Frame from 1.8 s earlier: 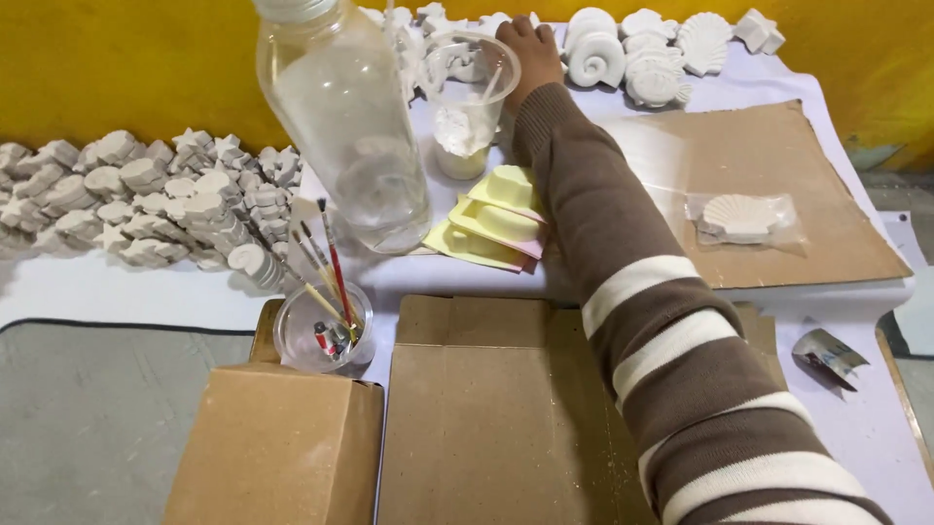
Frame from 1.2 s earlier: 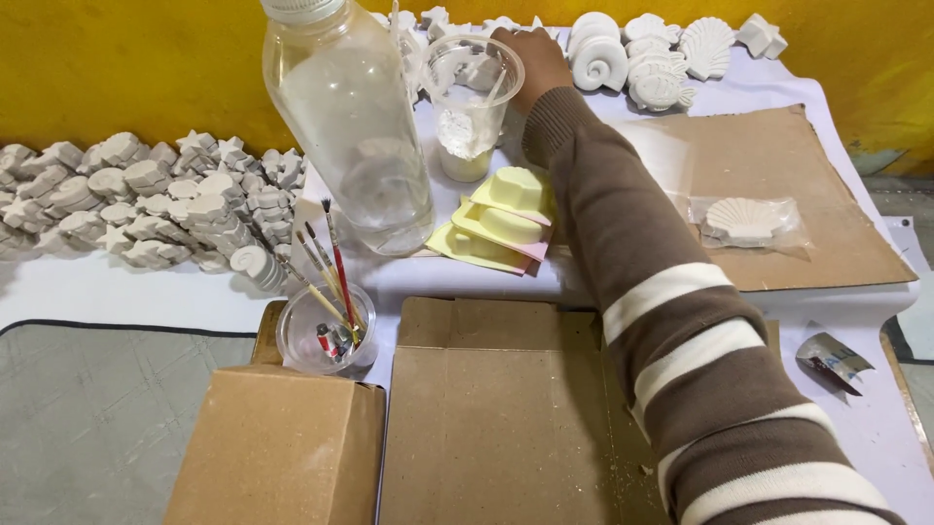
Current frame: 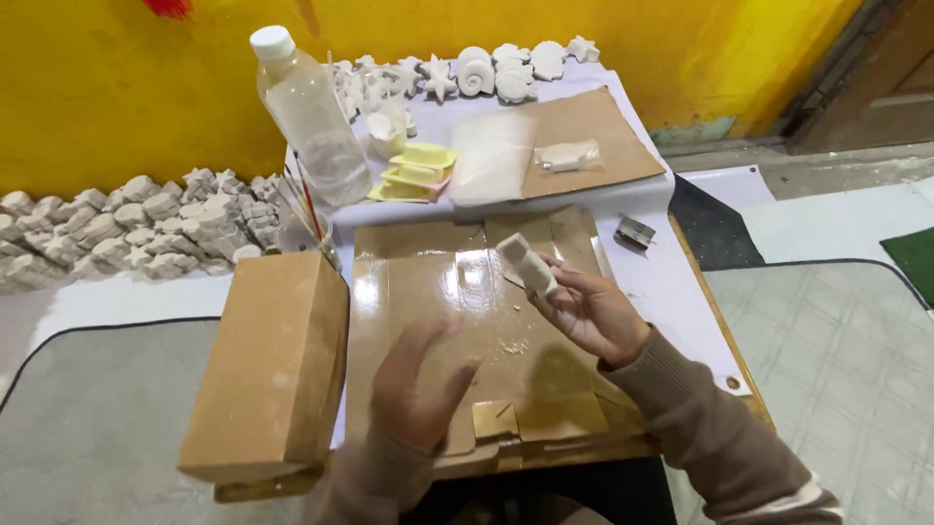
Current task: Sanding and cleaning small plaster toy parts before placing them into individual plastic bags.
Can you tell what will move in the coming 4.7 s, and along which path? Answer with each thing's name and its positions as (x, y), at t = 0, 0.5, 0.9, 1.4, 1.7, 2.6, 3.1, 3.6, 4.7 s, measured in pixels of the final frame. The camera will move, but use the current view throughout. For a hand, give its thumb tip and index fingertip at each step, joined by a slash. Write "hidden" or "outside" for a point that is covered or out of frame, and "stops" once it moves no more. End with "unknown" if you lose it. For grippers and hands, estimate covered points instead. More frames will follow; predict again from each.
white plaster dolphin: (527, 264) (503, 279) (534, 345) (539, 356) (550, 334) (481, 321) (504, 346) (507, 343) (530, 357)
wooden craft stick: (518, 284) (518, 284) (518, 284) (518, 284) (518, 284) (559, 313) (580, 313) (575, 341) (575, 341)
folded dark sandpaper piece: (633, 233) (633, 233) (633, 233) (633, 233) (633, 233) (633, 233) (633, 233) (670, 263) (563, 332)
left hand: (478, 365)/(453, 321) (524, 306)/(515, 277) (547, 361)/(547, 343) (563, 387)/(533, 319) (569, 374)/(538, 323) (453, 299)/(479, 273) (478, 320)/(516, 296) (479, 319)/(516, 297) (505, 333)/(541, 313)
right hand: (552, 276)/(533, 261) (551, 293)/(524, 289) (569, 362)/(537, 312) (559, 340)/(554, 311) (585, 313)/(581, 293) (571, 324)/(573, 322) (594, 321)/(589, 311) (659, 290)/(671, 243) (572, 340)/(569, 326)

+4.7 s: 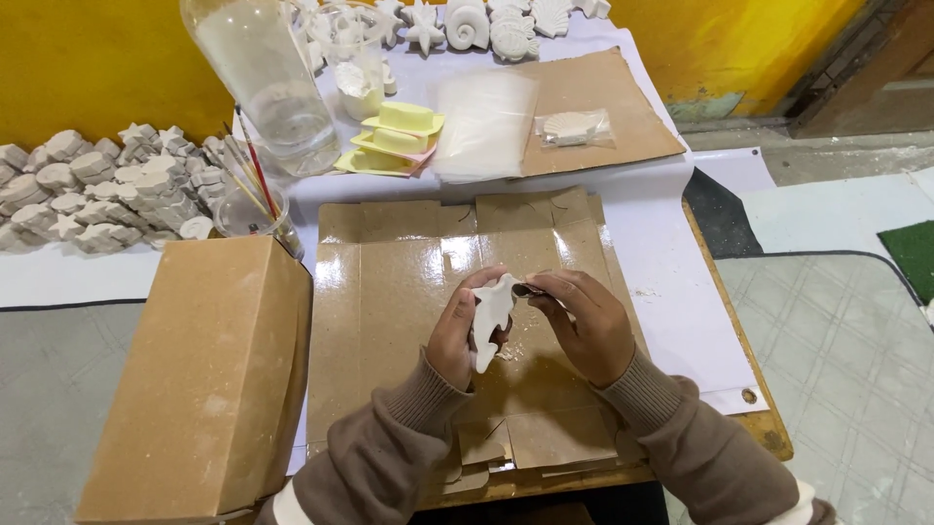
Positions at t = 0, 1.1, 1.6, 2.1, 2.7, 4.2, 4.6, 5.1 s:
folded dark sandpaper piece: (527, 290) (530, 289) (528, 286) (514, 301) (508, 306) (514, 306) (505, 322) (507, 326)
left hand: (463, 290)/(502, 270) (468, 294)/(509, 273) (465, 293)/(505, 272) (449, 283)/(488, 261) stops
right hand: (533, 294)/(531, 279) (535, 292)/(536, 280) (532, 291)/(534, 278) (512, 310)/(515, 296) (508, 315)/(510, 299) (510, 317)/(512, 299) (505, 325)/(506, 307) (507, 327)/(508, 310)

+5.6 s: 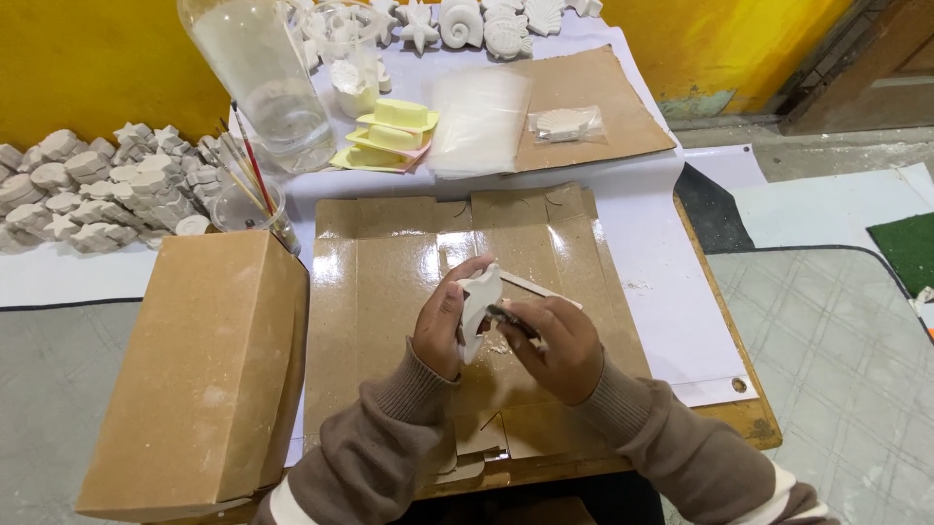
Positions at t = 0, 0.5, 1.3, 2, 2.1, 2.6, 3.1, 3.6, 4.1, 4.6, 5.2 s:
folded dark sandpaper piece: (506, 316) (508, 309) (503, 319) (490, 338) (495, 326) (490, 328) (491, 330) (506, 310) (513, 296) (513, 297) (520, 289)
right hand: (502, 324)/(505, 306) (507, 323)/(506, 306) (501, 333)/(503, 315) (495, 344)/(498, 329) (498, 340)/(500, 322) (497, 338)/(497, 323) (495, 335)/(495, 317) (507, 322)/(508, 305) (515, 308)/(517, 291) (520, 301)/(520, 286) (526, 295)/(527, 279)

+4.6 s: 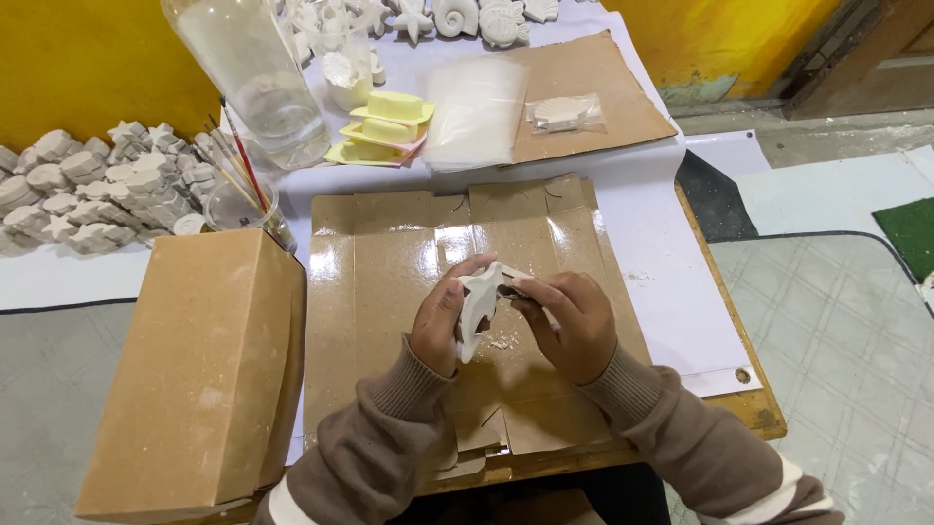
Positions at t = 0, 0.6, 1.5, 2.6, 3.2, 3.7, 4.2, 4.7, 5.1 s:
white plaster dolphin: (479, 303) (483, 309) (485, 311) (487, 314) (485, 317) (485, 319) (490, 322) (489, 321) (493, 308)
folded dark sandpaper piece: (511, 292) (517, 283) (520, 282) (517, 287) (512, 296) (508, 295) (509, 299) (503, 302) (486, 327)
left hand: (448, 280)/(490, 255) (456, 282)/(497, 259) (460, 284)/(501, 262) (461, 287)/(501, 265) (466, 287)/(503, 266) (467, 287)/(504, 265) (472, 289)/(511, 270) (475, 289)/(514, 270) (461, 285)/(500, 266)
right hand: (518, 295)/(517, 280) (523, 289)/(524, 272) (520, 294)/(523, 281) (516, 302)/(518, 287) (514, 304)/(518, 288) (510, 304)/(512, 288) (512, 306)/(514, 289) (508, 310)/(510, 297) (501, 327)/(498, 317)

